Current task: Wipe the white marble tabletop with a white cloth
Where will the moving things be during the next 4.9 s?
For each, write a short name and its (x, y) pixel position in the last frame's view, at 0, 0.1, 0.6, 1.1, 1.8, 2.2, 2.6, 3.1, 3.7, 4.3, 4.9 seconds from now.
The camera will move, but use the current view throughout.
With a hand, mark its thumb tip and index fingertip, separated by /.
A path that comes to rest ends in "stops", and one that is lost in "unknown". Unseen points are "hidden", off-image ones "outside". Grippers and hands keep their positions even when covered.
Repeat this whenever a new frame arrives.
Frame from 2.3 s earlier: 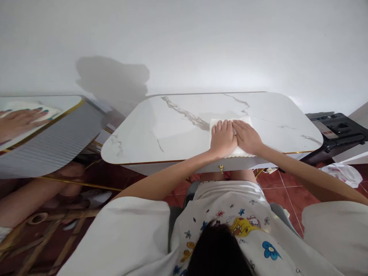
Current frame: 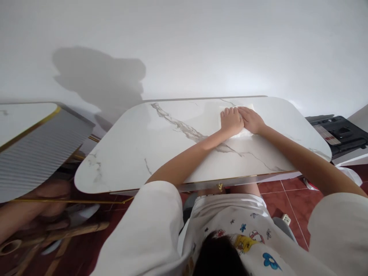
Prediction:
white cloth: (238, 122) (240, 127) (249, 153) (265, 140) (251, 108) (248, 104) (250, 113) (260, 141) (294, 148) (282, 119) (270, 104)
left hand: (239, 117)/(237, 111) (240, 123)/(238, 118) (250, 150)/(246, 134) (270, 136)/(265, 123) (254, 102)/(252, 97) (251, 98)/(250, 93) (253, 109)/(251, 103) (263, 137)/(259, 124) (301, 146)/(292, 130) (289, 114)/(283, 107) (275, 99)/(273, 94)
right hand: (240, 118)/(234, 110) (241, 124)/(235, 115) (252, 148)/(242, 136) (269, 134)/(260, 123) (255, 104)/(249, 96) (252, 99)/(247, 93) (254, 110)/(247, 103) (264, 136)/(254, 125) (299, 144)/(288, 132) (288, 115)/(281, 107) (274, 98)/(269, 94)

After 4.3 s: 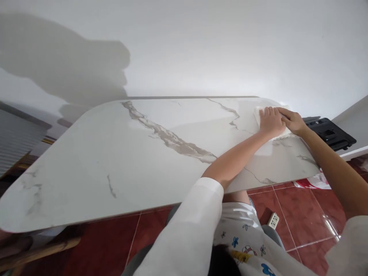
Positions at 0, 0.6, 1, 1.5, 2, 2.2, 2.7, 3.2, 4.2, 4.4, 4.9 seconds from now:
white cloth: (274, 123) (261, 106) (265, 109) (283, 127) (292, 152) (286, 162) (200, 172) (65, 180) (118, 108) (116, 113) (85, 145)
left hand: (281, 119)/(275, 110) (267, 101)/(265, 95) (272, 106)/(268, 99) (290, 125)/(286, 115) (300, 150)/(290, 134) (295, 162)/(284, 142) (198, 171)/(202, 149) (38, 180)/(69, 148) (104, 103)/(115, 95) (102, 108)/(110, 98) (70, 142)/(85, 127)
right hand: (280, 119)/(273, 110) (266, 100)/(261, 95) (270, 103)/(266, 99) (289, 122)/(282, 114) (297, 147)/(288, 135) (292, 156)/(281, 143) (203, 166)/(196, 150) (46, 178)/(63, 154) (106, 104)/(115, 96) (102, 107)/(116, 99) (70, 144)/(88, 126)

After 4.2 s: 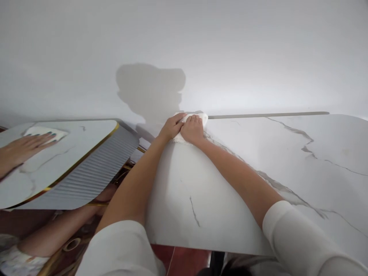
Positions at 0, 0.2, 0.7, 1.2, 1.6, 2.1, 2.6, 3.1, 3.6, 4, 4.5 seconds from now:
white cloth: (189, 126) (188, 131) (172, 159) (167, 190) (206, 189) (211, 142) (212, 122) (212, 127) (206, 159) (206, 185) (251, 188)
left hand: (183, 123)/(187, 116) (181, 127)/(184, 118) (165, 157)/(171, 143) (159, 188)/(167, 165) (201, 184)/(205, 162) (206, 140)/(209, 129) (207, 121)/(211, 113) (207, 125)/(211, 115) (200, 157)/(205, 142) (203, 183)/(206, 161) (247, 185)/(250, 165)
right hand: (184, 124)/(189, 117) (182, 127)/(190, 119) (166, 159)/(175, 143) (161, 193)/(171, 169) (205, 189)/(209, 166) (209, 141)/(212, 130) (210, 121)/(213, 115) (210, 126)/(214, 117) (203, 160)/(208, 143) (208, 188)/(210, 164) (253, 189)/(250, 165)

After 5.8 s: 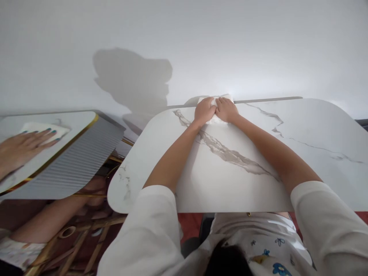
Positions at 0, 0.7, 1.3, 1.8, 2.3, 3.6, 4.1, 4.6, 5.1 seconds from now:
white cloth: (216, 109) (215, 161) (245, 177) (247, 135) (239, 109) (243, 137) (251, 168) (274, 157) (261, 120)
left hand: (213, 107)/(215, 98) (207, 158)/(210, 142) (243, 175)/(246, 154) (244, 132)/(248, 125) (240, 105)/(242, 99) (241, 135)/(243, 125) (251, 166)/(250, 145) (275, 153)/(274, 138) (260, 116)/(262, 110)
right hand: (216, 107)/(216, 101) (213, 161)/(212, 143) (248, 178)/(242, 157) (248, 134)/(245, 121) (240, 106)/(239, 99) (245, 137)/(241, 123) (256, 168)/(248, 148) (279, 156)/(269, 138) (262, 117)/(255, 108)

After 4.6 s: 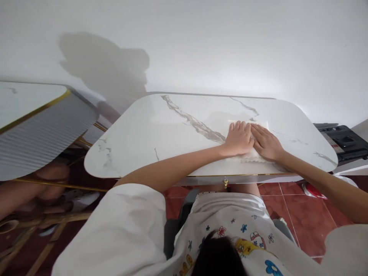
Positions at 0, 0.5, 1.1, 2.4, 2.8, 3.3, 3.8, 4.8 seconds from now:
white cloth: (249, 141) (242, 113) (236, 102) (244, 144) (269, 155) (273, 133) (258, 109) (262, 117)
left hand: (250, 137)/(250, 127) (241, 109)/(243, 105) (238, 97)/(241, 95) (245, 141)/(245, 127) (273, 154)/(268, 137) (280, 131)/(276, 120) (262, 105)/(262, 98) (265, 114)/(263, 105)
right hand: (252, 139)/(247, 126) (242, 110)/(238, 103) (238, 97)/(235, 93) (248, 143)/(244, 129) (275, 154)/(266, 137) (280, 131)/(272, 118) (263, 104)/(259, 97) (266, 114)/(261, 105)

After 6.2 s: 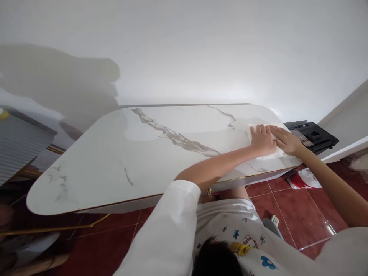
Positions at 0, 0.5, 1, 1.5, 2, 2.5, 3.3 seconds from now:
white cloth: (268, 141) (252, 119) (244, 109) (246, 118) (265, 142) (282, 147) (261, 114)
left hand: (273, 138)/(267, 127) (256, 116)/(252, 109) (248, 106)/(245, 102) (251, 115)/(249, 107) (272, 140)/(265, 127) (289, 143)/(281, 131) (265, 110)/(264, 105)
right hand: (273, 139)/(265, 128) (256, 113)/(250, 109) (249, 106)/(246, 101) (252, 113)/(248, 107) (272, 137)/(265, 128) (287, 140)/(281, 130) (267, 110)/(264, 105)

